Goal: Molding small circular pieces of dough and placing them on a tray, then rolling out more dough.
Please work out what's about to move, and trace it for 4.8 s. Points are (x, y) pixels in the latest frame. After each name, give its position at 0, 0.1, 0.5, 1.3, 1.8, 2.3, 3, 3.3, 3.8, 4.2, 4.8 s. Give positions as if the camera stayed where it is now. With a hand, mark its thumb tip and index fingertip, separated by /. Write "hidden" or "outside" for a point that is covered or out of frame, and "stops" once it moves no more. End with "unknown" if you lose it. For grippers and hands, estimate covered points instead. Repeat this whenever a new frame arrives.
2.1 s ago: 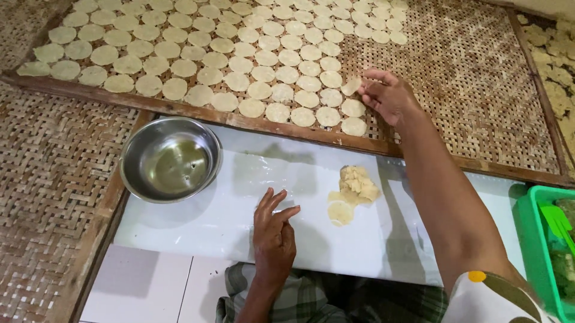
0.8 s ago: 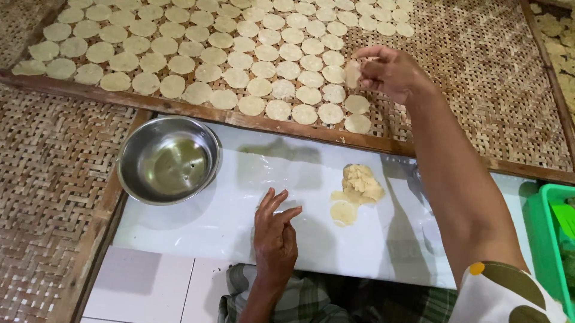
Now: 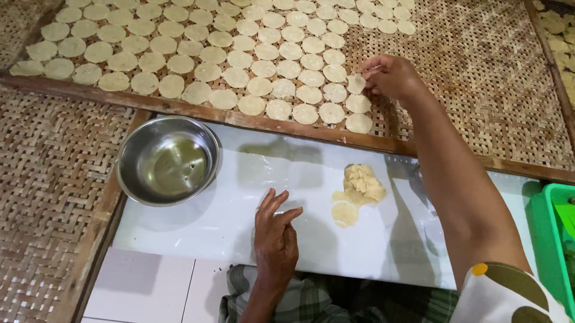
left hand: (288, 227)/(301, 213) (288, 228)/(301, 213) (287, 223)/(300, 208) (283, 218)/(302, 209) (284, 217)/(302, 209) (321, 230)/(334, 219) (324, 231)/(337, 216) (324, 231)/(336, 215) (328, 230)/(333, 217) (336, 216)/(334, 211) (335, 217)/(330, 212)
right hand: (374, 80)/(363, 72) (379, 83)/(363, 72) (373, 85)/(360, 67) (355, 227)/(355, 212) (341, 219)/(345, 210) (342, 217)/(346, 217) (342, 216)/(348, 217) (349, 213)/(348, 217) (371, 219)/(367, 212) (374, 223)/(368, 213) (361, 225)/(347, 226)

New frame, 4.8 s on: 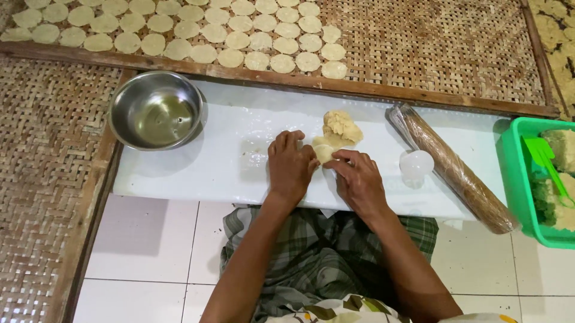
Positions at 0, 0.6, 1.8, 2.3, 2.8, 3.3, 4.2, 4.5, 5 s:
left hand: (316, 165)/(310, 160) (302, 162)/(297, 161) (262, 154)/(262, 143) (295, 130)/(275, 110) (295, 123)/(281, 97) (280, 144)/(269, 119) (277, 148)/(279, 128) stops
right hand: (338, 168)/(325, 169) (348, 169)/(332, 167) (193, 84)/(194, 75) (323, 166)/(304, 150) (343, 171)/(328, 146) (338, 163)/(341, 155) (326, 153)/(313, 155) (324, 151)/(317, 153) (323, 152)/(321, 153)

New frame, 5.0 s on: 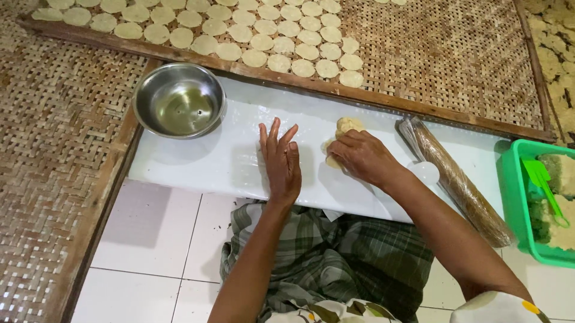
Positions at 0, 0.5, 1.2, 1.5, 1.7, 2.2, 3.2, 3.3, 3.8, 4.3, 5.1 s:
thin round dough disc: (333, 161) (344, 164) (345, 168) (344, 156) (348, 153) (353, 150) (355, 28) (357, 30) stops
lump of yellow dough: (349, 126) (349, 126) (349, 126) (349, 126) (349, 126) (349, 126) (349, 126) (349, 126) (349, 126) (349, 126) (363, 153)
left hand: (294, 143)/(298, 125) (294, 142)/(297, 124) (296, 142)/(321, 141) (294, 135)/(319, 130) (296, 132)/(322, 124) (324, 138)/(333, 127) (317, 150)/(315, 134) (317, 150)/(315, 135) (317, 148)/(316, 134) (314, 148)/(314, 131) (317, 149)/(324, 136)
right hand: (335, 153)/(334, 154) (350, 157)/(346, 159) (367, 160)/(352, 161) (374, 161)/(357, 155) (379, 155)/(373, 128) (364, 155)/(366, 130) (367, 24)/(363, 16) (368, 26)/(364, 17) (374, 33)/(362, 20) (381, 113)/(374, 113) (370, 171)/(367, 164)

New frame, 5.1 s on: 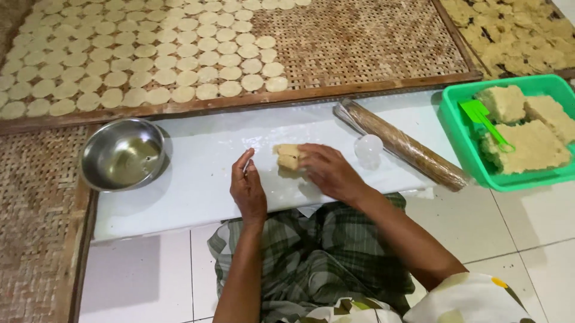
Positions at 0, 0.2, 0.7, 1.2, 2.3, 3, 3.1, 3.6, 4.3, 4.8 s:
lump of yellow dough: (289, 156) (287, 160) (287, 160) (287, 160) (287, 160) (287, 160) (287, 160) (287, 160) (280, 156) (278, 149)
small translucent plastic cup: (368, 147) (368, 151) (391, 116) stops
plastic-wrapped wooden rolling pin: (401, 144) (401, 144) (401, 144) (379, 144) (298, 150) (303, 152) (301, 149) (303, 169) (264, 125) (285, 165)
left hand: (250, 166)/(251, 152) (251, 166)/(252, 153) (250, 167)/(253, 156) (255, 172)/(250, 166) (272, 139)/(258, 112) (266, 137)/(252, 108) (269, 139)/(252, 108) (283, 199)/(272, 172) (241, 175)/(224, 159) (257, 190)/(250, 168)
right hand: (306, 169)/(301, 164) (365, 153)/(360, 143) (381, 125)/(385, 105) (390, 157)/(395, 131) (298, 140)/(296, 129) (298, 131)/(294, 113) (294, 129)/(291, 115) (307, 173)/(302, 146) (297, 165)/(295, 158) (316, 138)/(309, 130)

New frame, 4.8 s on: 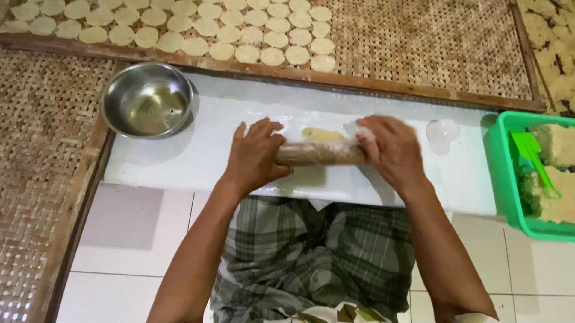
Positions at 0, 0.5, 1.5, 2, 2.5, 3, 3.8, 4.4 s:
plastic-wrapped wooden rolling pin: (323, 154) (324, 148) (322, 149) (318, 158) (322, 148) (322, 139) (319, 157) (328, 163)
left hand: (285, 170)/(282, 145) (298, 130)/(285, 112) (289, 127)/(286, 97) (290, 144)/(278, 123) (294, 114)/(281, 82) (291, 118)/(286, 79) (296, 148)/(284, 127) (303, 157)/(291, 136)
right hand: (364, 133)/(358, 123) (359, 122)/(351, 103) (346, 120)/(343, 99) (350, 136)/(344, 112) (355, 113)/(354, 92) (344, 106)/(343, 83) (349, 137)/(345, 112) (348, 159)/(353, 126)

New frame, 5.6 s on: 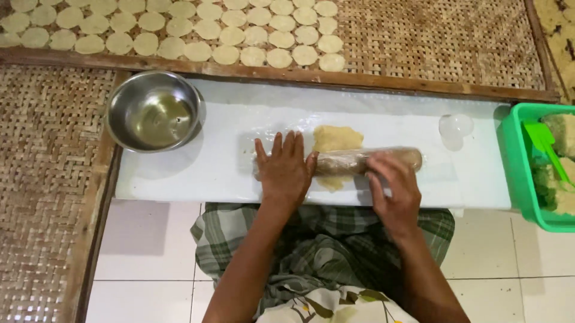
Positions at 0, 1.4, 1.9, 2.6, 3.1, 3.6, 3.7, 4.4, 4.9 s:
lump of yellow dough: (336, 147) (345, 168) (346, 147) stops
plastic-wrapped wooden rolling pin: (338, 162) (317, 144) (333, 165) (337, 168) (344, 158) (340, 151) (338, 150) (338, 160) (335, 169)
left hand: (315, 153)/(298, 135) (293, 168)/(280, 145) (321, 159)/(306, 138) (311, 155)/(300, 131) (318, 121)/(314, 91) (320, 112)/(314, 75) (319, 113)/(311, 77) (314, 141)/(304, 117) (311, 163)/(303, 134)
right hand: (366, 172)/(369, 157) (383, 163)/(367, 160) (368, 144)/(362, 127) (373, 151)/(366, 129) (381, 135)/(379, 111) (371, 121)/(371, 96) (370, 122)/(370, 98) (371, 139)/(365, 115) (371, 158)/(369, 132)

